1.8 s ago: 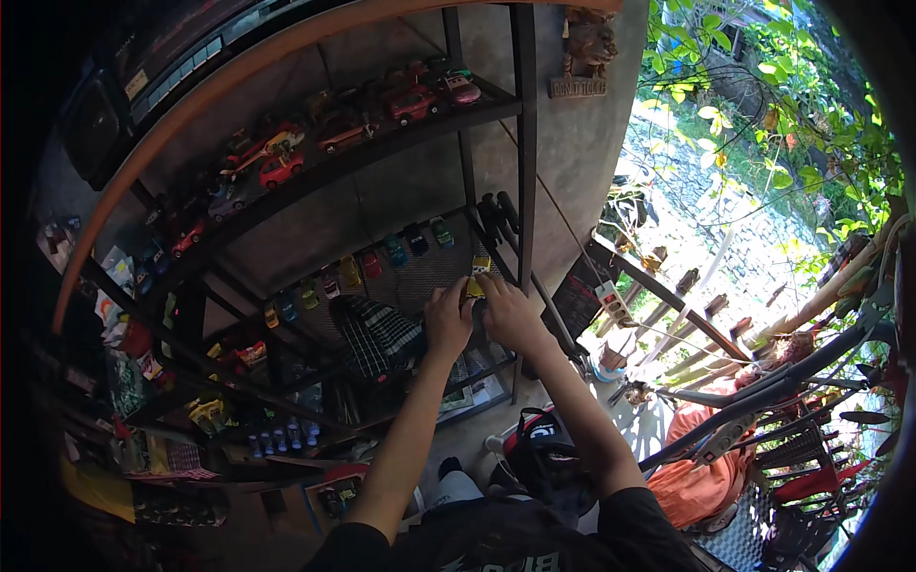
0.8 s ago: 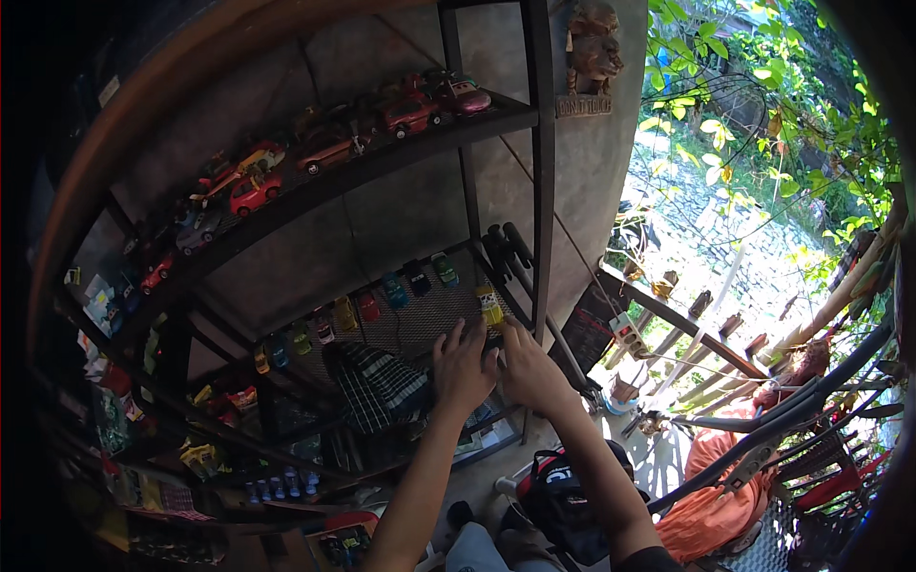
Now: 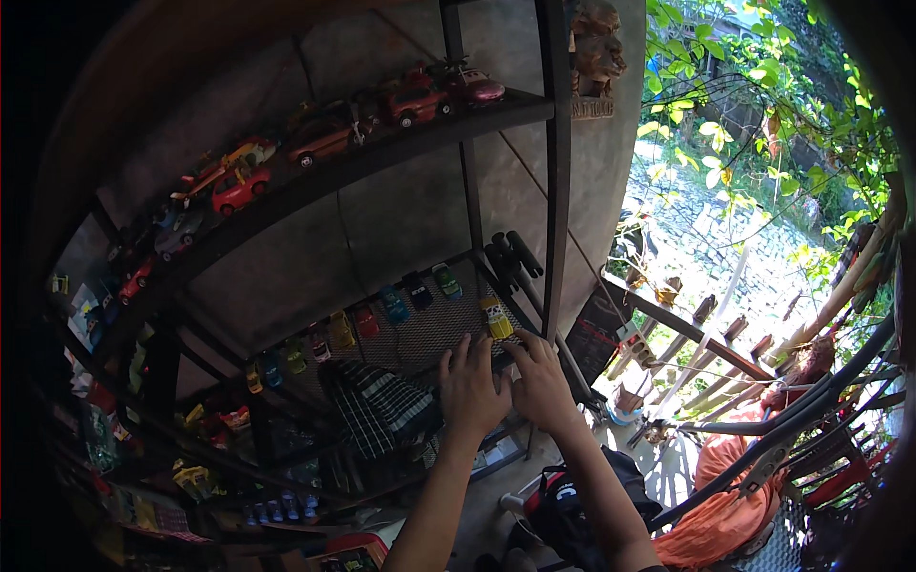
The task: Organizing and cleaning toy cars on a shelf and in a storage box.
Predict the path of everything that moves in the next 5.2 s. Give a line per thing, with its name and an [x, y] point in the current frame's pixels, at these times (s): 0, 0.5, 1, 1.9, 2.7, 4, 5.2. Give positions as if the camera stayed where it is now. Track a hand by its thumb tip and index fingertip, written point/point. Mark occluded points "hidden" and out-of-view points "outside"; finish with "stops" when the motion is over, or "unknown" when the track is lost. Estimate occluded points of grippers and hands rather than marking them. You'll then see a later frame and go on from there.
yellow toy car: [497, 317] [492, 309] [492, 306] [485, 286] [481, 286] [474, 272] [477, 277]
left hand: [504, 370]/[488, 335] [502, 356]/[484, 333] [501, 343]/[483, 325] [491, 314]/[483, 298] [494, 330]/[484, 303] [483, 310]/[488, 283] [441, 436]/[439, 403]
right hand: [519, 378]/[508, 345] [505, 361]/[507, 334] [503, 350]/[509, 328] [489, 332]/[491, 302] [532, 392]/[502, 352] [512, 391]/[494, 350] [518, 408]/[504, 364]

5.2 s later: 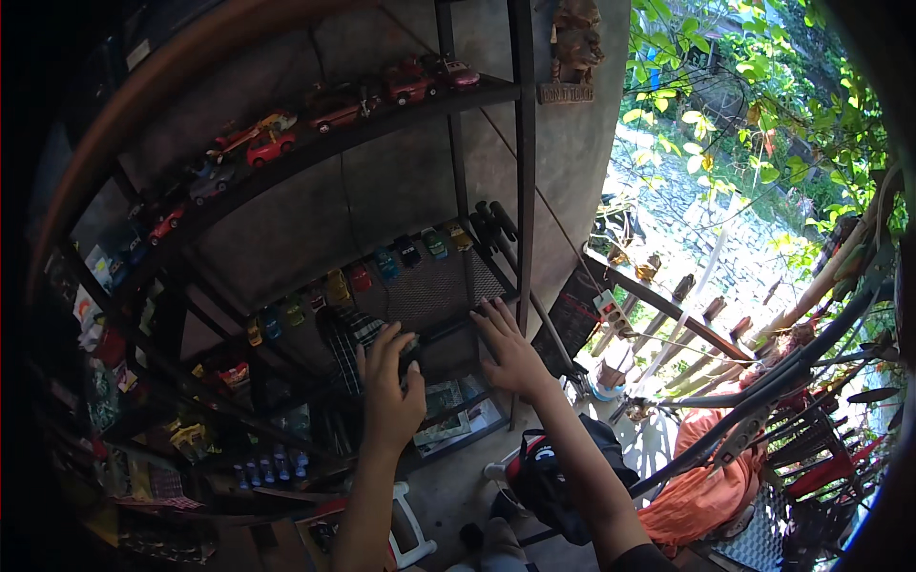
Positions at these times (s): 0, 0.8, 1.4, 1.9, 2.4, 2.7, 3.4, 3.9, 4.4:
left hand: [419, 373]/[418, 342] [471, 531]/[474, 516] [491, 551]/[492, 541] [453, 556]/[453, 549] outside/[445, 568] outside outside [350, 548]/[352, 542] [367, 552]/[371, 540]
right hand: [491, 357]/[479, 315] [551, 522]/[545, 501] [565, 549]/[560, 535] [563, 557]/[561, 547] outside outside outside [367, 561]/[371, 543] [378, 549]/[380, 541]

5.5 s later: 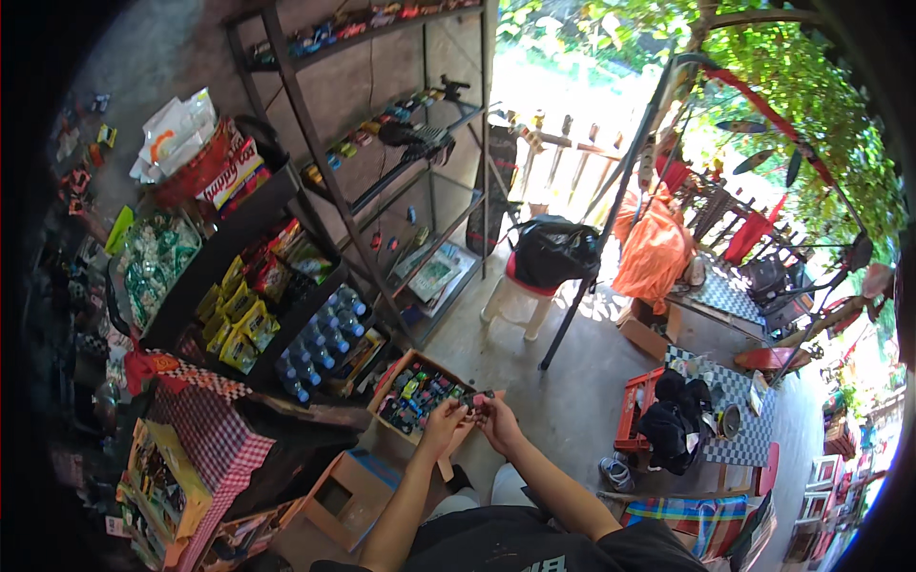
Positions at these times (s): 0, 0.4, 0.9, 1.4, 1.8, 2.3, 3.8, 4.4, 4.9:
red and black toy car: [478, 402] [483, 407] [513, 350] [582, 304] [598, 283] [576, 227] [471, 168] [513, 170] [524, 161]
dark checkered cloth: [418, 140] [418, 140] [418, 140] [418, 140] [418, 140] [418, 140] [473, 133] [525, 146] [544, 150]
left hand: [465, 408]/[467, 405] [462, 407]/[466, 405] [496, 353]/[497, 354] [570, 300]/[568, 302] [585, 279]/[585, 280] [561, 224]/[561, 222] [453, 169]/[454, 166] [515, 166]/[506, 165] [532, 162]/[519, 155]
right hand: [487, 399]/[477, 402] [493, 413]/[490, 411] [532, 356]/[527, 349] [602, 309]/[590, 302] [616, 291]/[605, 283] [592, 232]/[581, 227] [477, 150]/[477, 135] [522, 164]/[520, 155] [547, 159]/[537, 155]

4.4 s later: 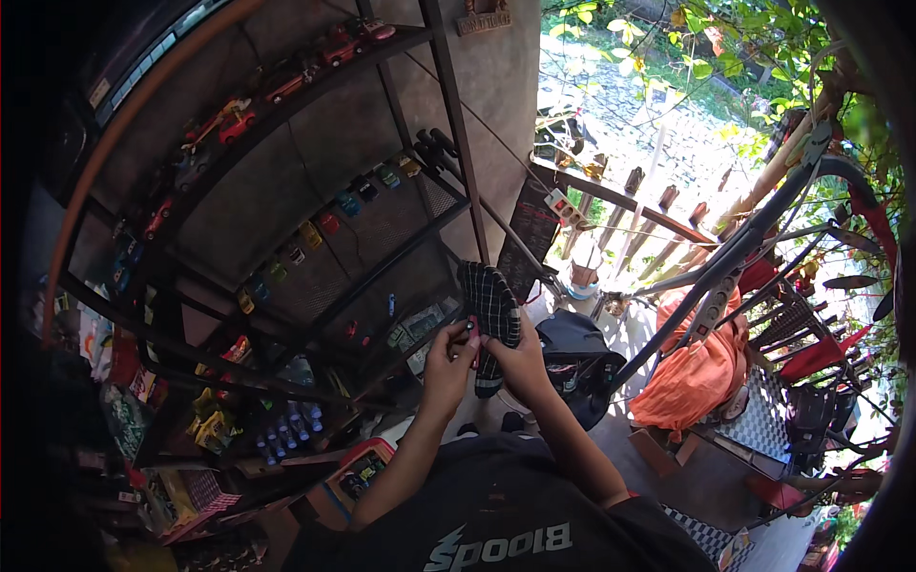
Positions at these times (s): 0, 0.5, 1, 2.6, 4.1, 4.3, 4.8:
red and black toy car: [471, 340] [480, 343] [507, 347] [543, 374] hidden hidden [522, 326]
dark checkered cloth: [491, 315] [506, 343] [545, 325] [559, 303] [557, 323] [545, 322] [524, 324]
left hand: [473, 337]/[467, 324] [491, 351]/[480, 325] [509, 347]/[500, 322] [555, 368]/[559, 337] [542, 367]/[551, 333] [539, 372]/[549, 335] [528, 345]/[526, 307]
right hand: [482, 339]/[490, 314] [515, 353]/[508, 331] [559, 323]/[567, 307] [559, 347]/[562, 316] [571, 365]/[583, 303] [552, 373]/[562, 304] [540, 356]/[539, 309]

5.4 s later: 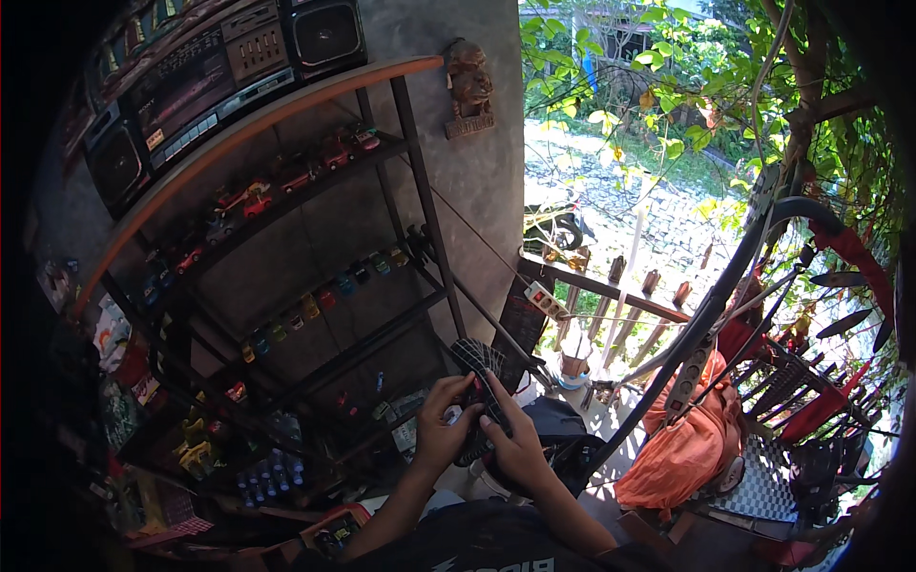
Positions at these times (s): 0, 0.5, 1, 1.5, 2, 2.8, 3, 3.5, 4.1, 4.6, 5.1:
dark checkered cloth: [482, 383] [487, 379] [494, 386] [482, 399] [489, 408] [488, 425] [500, 437] [485, 376] [495, 400] [482, 398] [480, 385]
left hand: [479, 411]/[474, 376] [475, 409]/[468, 374] [483, 410]/[473, 375] [474, 410]/[466, 379] [487, 417]/[476, 388] [479, 408]/[465, 373] [497, 422]/[490, 384] [478, 410]/[477, 389] [494, 436]/[494, 412] [482, 406]/[476, 386] [473, 401]/[471, 382]
right hand: [485, 422]/[493, 375] [477, 430]/[488, 377] [485, 430]/[493, 382] [484, 435]/[489, 386] [504, 420]/[497, 389] [490, 423]/[489, 386] [504, 411]/[499, 381] [477, 431]/[479, 382] [507, 406]/[513, 355] [479, 428]/[484, 371] [487, 432]/[478, 373]

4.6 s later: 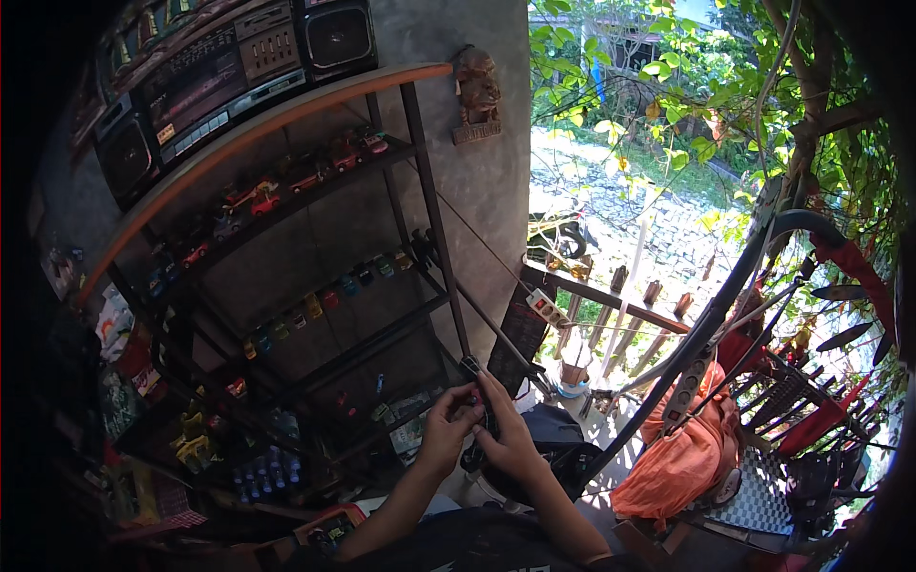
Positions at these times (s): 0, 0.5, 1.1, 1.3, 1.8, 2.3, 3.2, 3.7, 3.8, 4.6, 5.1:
red and black toy car: [472, 399] [470, 408] [438, 435] [428, 443] [405, 462] [375, 506] outside outside outside [347, 521] [383, 475]
dark checkered cloth: [481, 400] [480, 387] [455, 409] [439, 417] [410, 446] [355, 474] outside outside outside [322, 497] [362, 449]
left hand: [481, 408]/[475, 388] [472, 403]/[471, 385] [450, 418]/[445, 407] [441, 432]/[435, 423] [410, 462]/[399, 445] [376, 499]/[363, 479] outside outside/[305, 561] outside/[310, 559] [346, 524]/[333, 502] [388, 484]/[371, 459]
right hand: [477, 430]/[484, 374] [484, 434]/[478, 375] [465, 453]/[460, 400] [460, 452]/[446, 408] [437, 467]/[410, 429] [390, 515]/[348, 479] outside outside outside/[314, 569] [365, 525]/[325, 495] [397, 476]/[361, 442]

